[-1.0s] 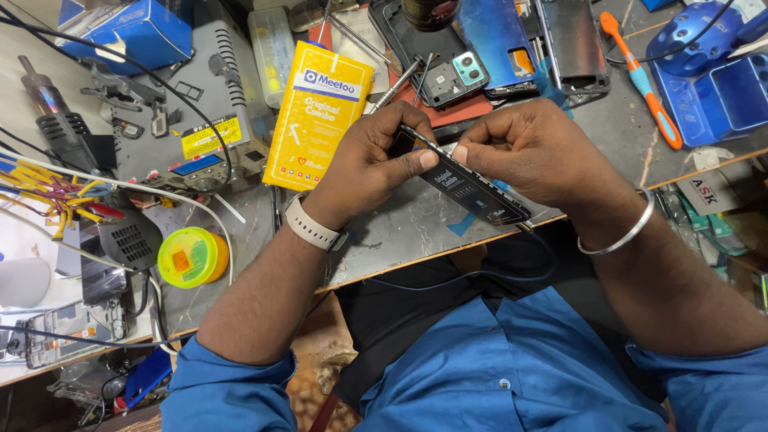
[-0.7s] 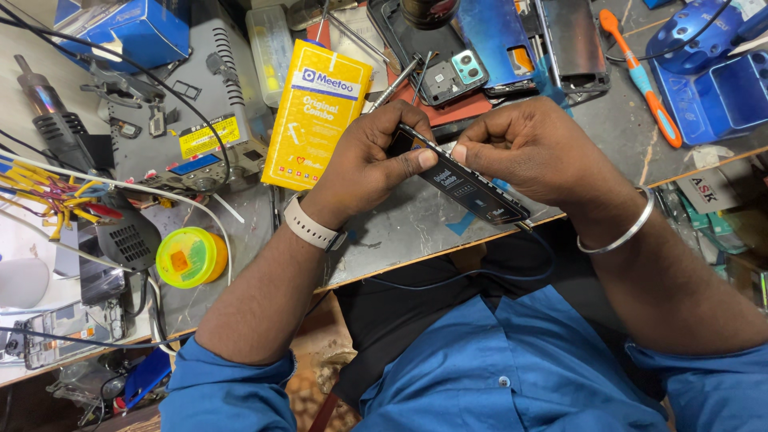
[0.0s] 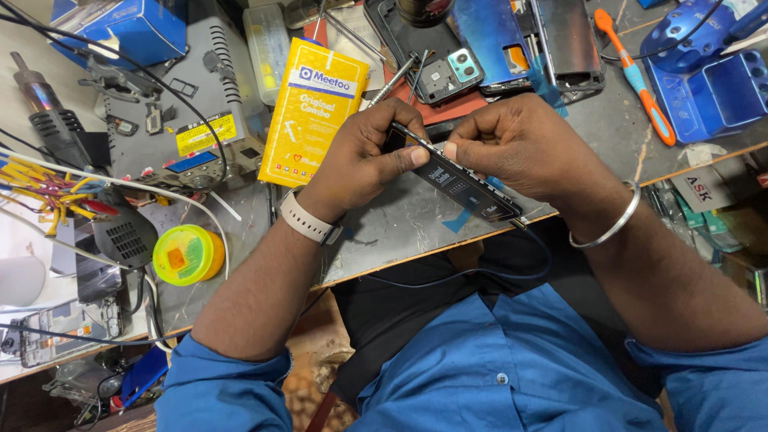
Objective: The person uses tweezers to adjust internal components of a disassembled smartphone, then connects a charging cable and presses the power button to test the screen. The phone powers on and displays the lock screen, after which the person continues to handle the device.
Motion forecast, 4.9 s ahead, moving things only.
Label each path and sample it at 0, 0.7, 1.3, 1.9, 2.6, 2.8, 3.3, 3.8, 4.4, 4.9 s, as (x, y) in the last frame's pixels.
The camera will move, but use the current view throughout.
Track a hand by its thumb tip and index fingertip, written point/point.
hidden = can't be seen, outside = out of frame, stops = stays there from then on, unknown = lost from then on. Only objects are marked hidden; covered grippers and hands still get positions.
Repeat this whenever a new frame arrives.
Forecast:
disassembled smartphone with replacement screen: (456, 179) (453, 176) (461, 171) (459, 174) (454, 154) (455, 152) (448, 155) (464, 144) (495, 146) (496, 146)
dark blue charging cable: (478, 271) (474, 276) (473, 275) (471, 277) (466, 286) (466, 288) (451, 296) (452, 288) (431, 272) (437, 271)
left hand: (427, 158)/(419, 141) (430, 139)/(424, 131) (442, 128)/(435, 126) (443, 129)/(435, 127) (423, 107)/(421, 113) (424, 107)/(421, 113) (427, 110)/(422, 120) (436, 141)/(435, 118) (434, 166)/(440, 77) (442, 165)/(456, 99)
right hand: (447, 153)/(451, 162) (453, 144)/(456, 155) (470, 133)/(466, 142) (468, 135)/(463, 145) (513, 168)/(473, 147) (497, 181)/(469, 151) (487, 184)/(467, 162) (503, 169)/(495, 146) (553, 169)/(527, 148) (552, 172)/(525, 156)

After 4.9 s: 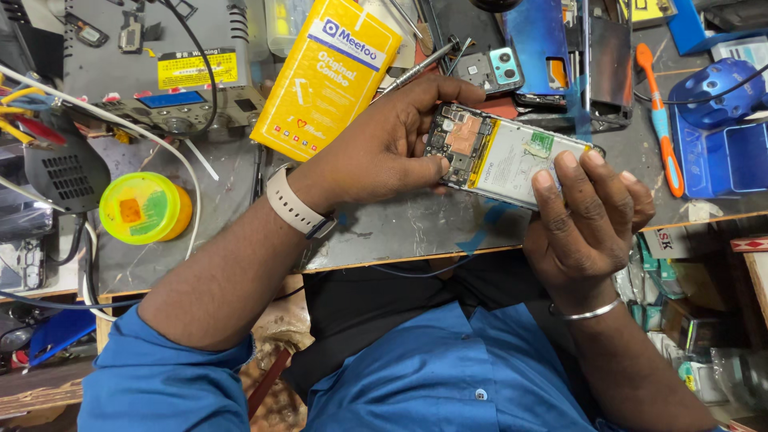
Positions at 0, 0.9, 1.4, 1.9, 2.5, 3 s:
disassembled smartphone with replacement screen: (510, 160) (505, 160) (506, 157) (498, 156) (500, 162) (488, 164)
left hand: (454, 168)/(482, 100) (429, 175)/(479, 109) (443, 168)/(480, 106) (454, 166)/(479, 95) (457, 187)/(463, 85) (437, 164)/(449, 86)
right hand: (556, 197)/(536, 177) (534, 205)/(521, 185) (521, 207)/(525, 177) (499, 211)/(525, 171) (519, 226)/(527, 171) (502, 220)/(514, 171)

